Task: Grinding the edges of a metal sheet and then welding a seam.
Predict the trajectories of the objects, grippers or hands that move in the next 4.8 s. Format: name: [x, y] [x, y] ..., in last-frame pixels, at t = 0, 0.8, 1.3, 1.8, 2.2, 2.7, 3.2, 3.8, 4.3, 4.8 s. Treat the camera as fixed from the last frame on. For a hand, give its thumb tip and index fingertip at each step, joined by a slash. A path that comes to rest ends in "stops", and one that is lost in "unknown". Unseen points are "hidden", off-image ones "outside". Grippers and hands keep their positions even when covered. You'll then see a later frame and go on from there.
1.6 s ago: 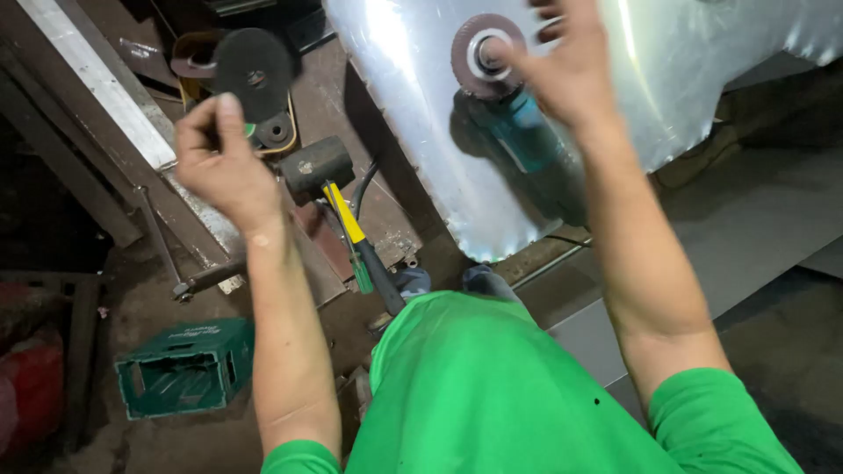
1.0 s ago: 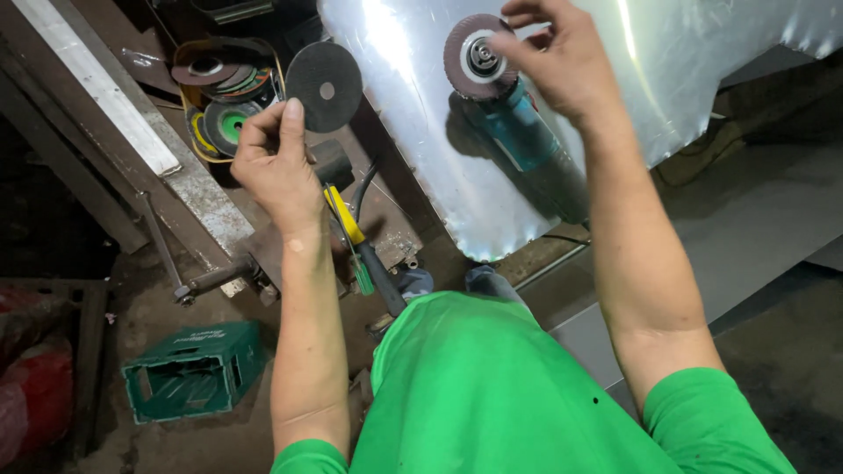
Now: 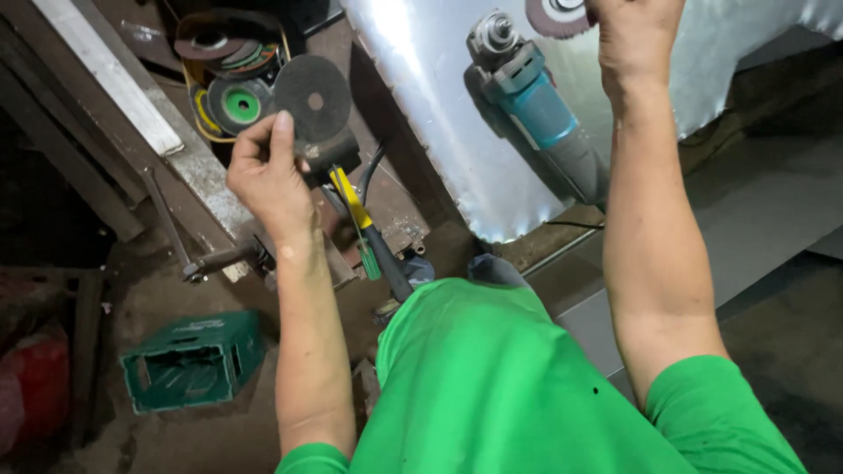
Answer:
thin gray cutting disc: [314, 100] [466, 26] [471, 29] [461, 27] [448, 33] [448, 33] [448, 33] [448, 33] [461, 35] [461, 35]
reddish-brown flap disc: [523, 44] [556, 46] [559, 47] [551, 47] [549, 48] [560, 10] [270, 100] [299, 71] stops
metal lock nut: [526, 41] [563, 44] [567, 45] [560, 46] [559, 46] hidden hidden [504, 28] [466, 43] [466, 42]
left hand: [283, 115]/[284, 118] [440, 34]/[437, 47] [452, 34]/[444, 52] [445, 50]/[435, 65] [421, 62]/[423, 77] [380, 107]/[385, 109] [234, 134]/[248, 123] [465, 96]/[380, 44] [478, 88]/[416, 2] [473, 92]/[413, 3]

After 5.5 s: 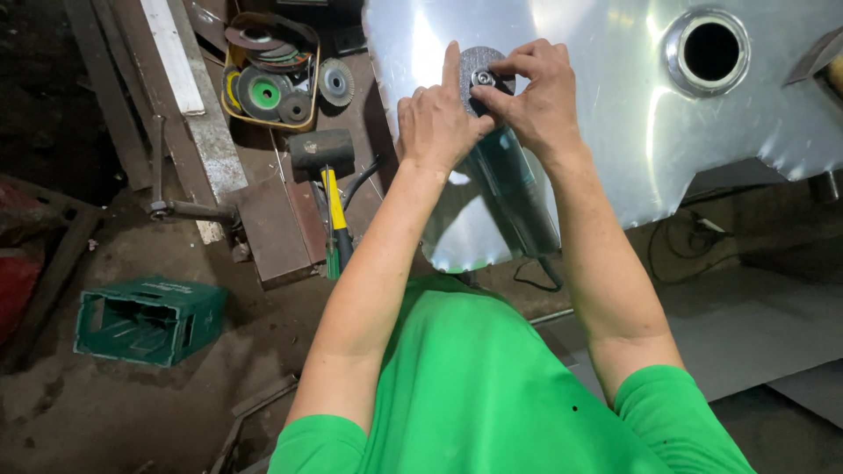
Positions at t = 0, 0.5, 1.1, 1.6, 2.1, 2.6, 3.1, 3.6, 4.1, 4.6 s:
thin gray cutting disc: [482, 76] [485, 71] [475, 78] [474, 80] [474, 87] [475, 96] [468, 78] [454, 83] [441, 87] [454, 97]
left hand: [484, 122]/[446, 40] [487, 105]/[465, 32] [482, 121]/[463, 42] [475, 118]/[459, 45] [491, 117]/[450, 48] [499, 122]/[447, 57] [478, 122]/[449, 43] [464, 99]/[443, 48] [458, 101]/[438, 54] [475, 120]/[452, 70]
right hand: [479, 93]/[493, 68] [486, 80]/[499, 61] [489, 95]/[494, 68] [484, 94]/[492, 56] [504, 69]/[533, 31] [524, 75]/[531, 64] [477, 95]/[488, 64] [466, 94]/[480, 72] [463, 96]/[483, 67] [461, 103]/[480, 100]

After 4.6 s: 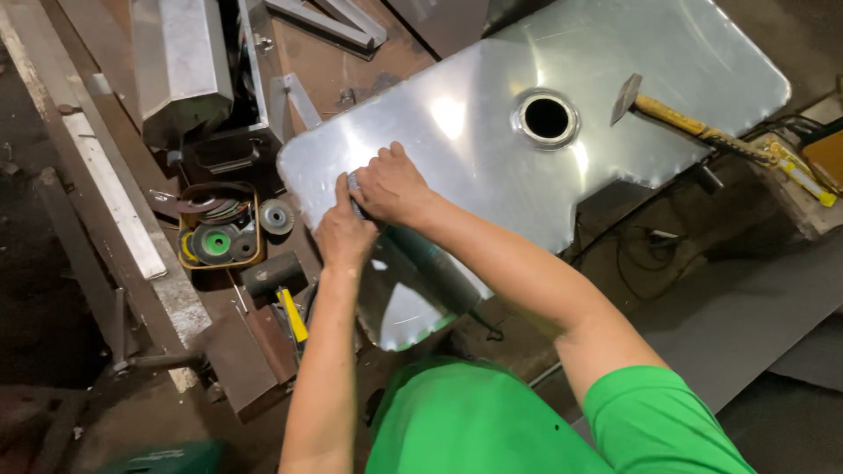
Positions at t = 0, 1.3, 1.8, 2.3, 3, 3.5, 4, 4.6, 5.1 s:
thin gray cutting disc: [358, 188] [554, 161] [782, 213] [730, 207] [717, 205] [713, 208] [711, 209] [710, 208] [731, 209]
metal lock nut: hidden hidden [781, 209] [728, 203] [715, 204] [711, 207] [710, 207] [708, 208] [730, 206]
teal and gray angle grinder: [419, 253] [608, 237] [768, 258] [731, 262] [722, 261] [716, 264] [715, 264] [716, 262] [728, 262]
left hand: [374, 204]/[341, 172] [517, 227]/[507, 214] [598, 193]/[587, 177] [606, 190]/[589, 181] [571, 198]/[583, 173] [577, 195]/[566, 183] [569, 194]/[561, 185] [570, 210]/[552, 185] [719, 349]/[660, 301]
right hand: [355, 195]/[372, 187] [573, 274]/[570, 233] [726, 286]/[719, 263] [695, 288]/[689, 272] [687, 286]/[684, 270] [682, 289]/[680, 273] [681, 288]/[678, 274] [683, 288]/[678, 271] [687, 285]/[699, 272]

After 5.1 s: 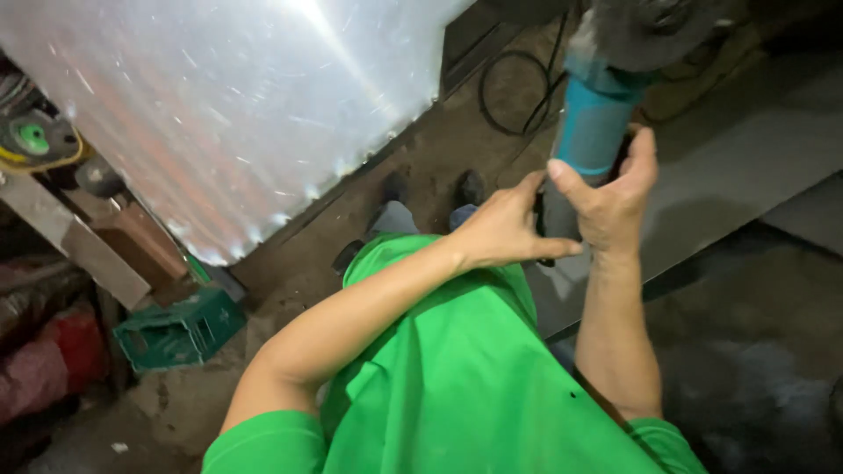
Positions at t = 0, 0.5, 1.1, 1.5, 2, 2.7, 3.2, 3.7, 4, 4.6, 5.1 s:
thin gray cutting disc: [659, 18] [543, 91] [410, 87] [352, 117] [331, 121] [336, 105] [343, 99] [355, 90] [353, 81] [353, 62] [356, 59]
metal lock nut: [665, 11] [544, 83] [405, 82] [347, 116] [325, 121] hidden hidden hidden hidden hidden hidden
teal and gray angle grinder: [590, 138] [487, 205] [400, 203] [379, 215] [379, 208] [400, 181] [412, 177] [419, 171] [417, 163] [416, 146] [421, 143]
left hand: [571, 254]/[543, 180] [435, 308]/[469, 281] [386, 289]/[409, 281] [371, 231]/[391, 223] [365, 214]/[394, 191] [395, 200]/[402, 174] [406, 200]/[403, 172] [411, 191]/[408, 165] [410, 184]/[407, 159] [406, 166]/[406, 140] [413, 164]/[412, 139]
right hand: [551, 168]/[594, 138] [547, 201]/[485, 161] [440, 166]/[400, 156] [391, 176]/[375, 177] [358, 161]/[378, 159] [366, 161]/[409, 125] [376, 158]/[431, 109] [383, 148]/[434, 106] [382, 138]/[435, 95] [381, 120]/[424, 86] [385, 118]/[429, 84]

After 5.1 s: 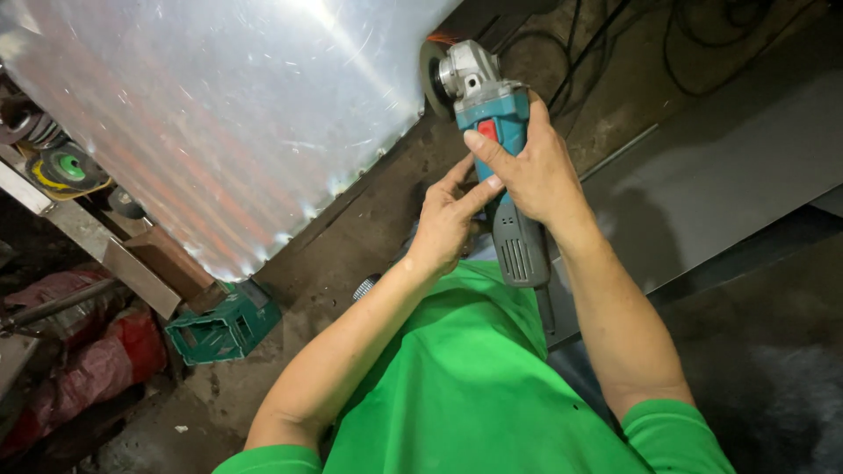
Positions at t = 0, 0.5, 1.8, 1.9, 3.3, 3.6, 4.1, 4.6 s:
thin gray cutting disc: [435, 79] [437, 115] [442, 90] [441, 83] [425, 127] [426, 113] [422, 87] [421, 82]
teal and gray angle grinder: [503, 159] [502, 193] [503, 172] [502, 166] [490, 204] [490, 192] [486, 167] [485, 163]
left hand: [497, 182]/[488, 151] [498, 218]/[485, 185] [498, 195]/[488, 162] [497, 189]/[487, 157] [289, 61]/[252, 22] [286, 67]/[251, 26] [286, 72]/[253, 34] [289, 72]/[256, 35]
right hand: [471, 141]/[509, 96] [472, 178]/[511, 126] [474, 151]/[508, 108] [474, 147]/[516, 99] [460, 193]/[502, 133] [460, 178]/[502, 121] [455, 154]/[494, 102] [454, 150]/[494, 99]

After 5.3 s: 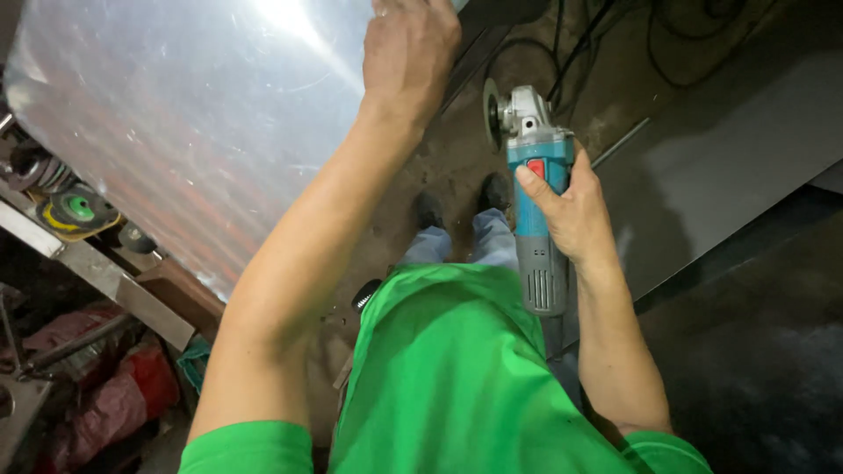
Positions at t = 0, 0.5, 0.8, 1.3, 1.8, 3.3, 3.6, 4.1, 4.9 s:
thin gray cutting disc: [493, 115] [469, 105] [455, 116] [454, 107] [445, 117] [438, 144] [430, 145] [424, 127] [440, 136]
teal and gray angle grinder: [539, 198] [521, 186] [511, 193] [515, 181] [510, 188] [506, 214] [500, 212] [495, 196] [509, 204]
left hand: [423, 21]/[423, 14] [426, 151]/[417, 161] [499, 224]/[484, 186] [509, 199]/[492, 167] [504, 206]/[487, 177] [499, 230]/[483, 201] [493, 228]/[476, 199] [488, 213]/[470, 185] [504, 222]/[487, 193]
right hand: [519, 172]/[542, 140] [501, 165]/[529, 129] [485, 175]/[516, 132] [488, 163]/[517, 124] [482, 171]/[514, 126] [476, 200]/[505, 152] [468, 198]/[494, 155] [462, 180]/[490, 138] [485, 188]/[500, 149]

